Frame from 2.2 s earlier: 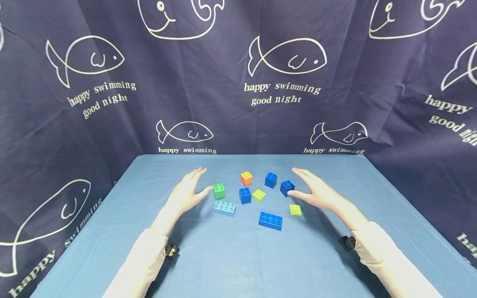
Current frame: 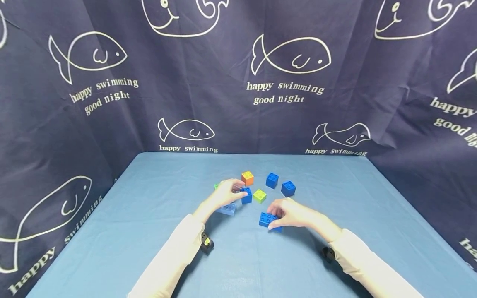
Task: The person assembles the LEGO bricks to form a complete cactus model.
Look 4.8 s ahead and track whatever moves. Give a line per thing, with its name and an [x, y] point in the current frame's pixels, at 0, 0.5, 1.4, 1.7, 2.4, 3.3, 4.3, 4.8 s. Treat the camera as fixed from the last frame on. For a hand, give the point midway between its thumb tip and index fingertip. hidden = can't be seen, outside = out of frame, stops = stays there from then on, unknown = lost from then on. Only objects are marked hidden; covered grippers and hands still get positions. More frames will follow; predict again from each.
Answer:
dark blue square brick: [247, 195] [246, 196] [247, 196] [249, 198] [256, 206] [258, 216] [258, 219] [257, 219]
dark blue long brick: [269, 220] [271, 218] [276, 212] [277, 206] [280, 198] [272, 203] [265, 207] [264, 208]
left hand: [250, 190] [249, 193] [250, 194] [251, 196] [258, 204] [261, 214] stops
right hand: [274, 221] [276, 219] [280, 213] [282, 207] [282, 198] [275, 204] [269, 209] [267, 210]

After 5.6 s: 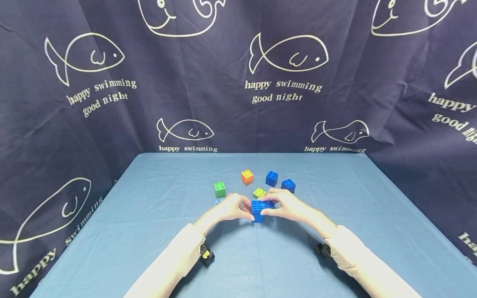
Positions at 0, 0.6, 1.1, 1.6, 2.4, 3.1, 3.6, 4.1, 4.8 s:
left hand: [258, 215] [258, 216] [258, 216] [258, 216] [258, 216] [258, 216] [257, 213] [257, 199] [257, 188]

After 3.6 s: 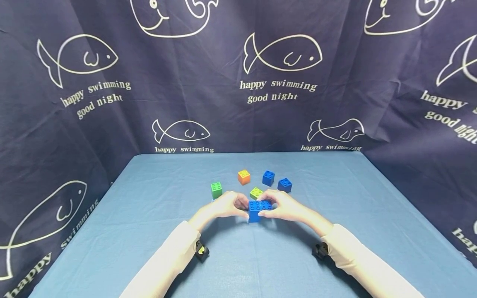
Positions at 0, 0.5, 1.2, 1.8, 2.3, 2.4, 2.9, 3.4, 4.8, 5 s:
left hand: [253, 212] [254, 199] [254, 187] [259, 186] [261, 191] [261, 191] [261, 194] [257, 195] [252, 191] [252, 190]

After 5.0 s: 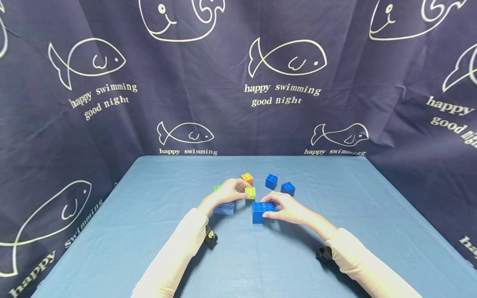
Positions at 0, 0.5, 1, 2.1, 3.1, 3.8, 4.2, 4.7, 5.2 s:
lime green square brick: [250, 193] [248, 193] [250, 192] [256, 200] [258, 201] stops
left hand: [255, 193] [252, 193] [254, 192] [259, 200] [262, 202] stops

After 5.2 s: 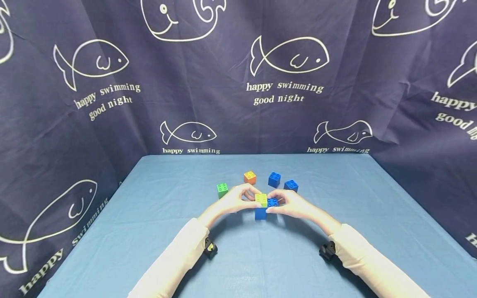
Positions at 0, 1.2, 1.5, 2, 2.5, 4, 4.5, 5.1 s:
left hand: [265, 201] [262, 201] [262, 202] [247, 192] [236, 196] [234, 207] [233, 208] [233, 203]

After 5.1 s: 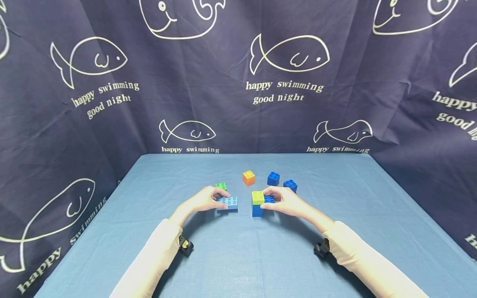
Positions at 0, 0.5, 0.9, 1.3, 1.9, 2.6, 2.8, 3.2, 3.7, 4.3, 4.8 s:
light blue long brick: [228, 203] [228, 196] [230, 193] [234, 190] [243, 189] [250, 191] [250, 191] stops
left hand: [233, 203] [232, 196] [235, 193] [239, 190] [248, 189] [255, 190] [255, 191] stops

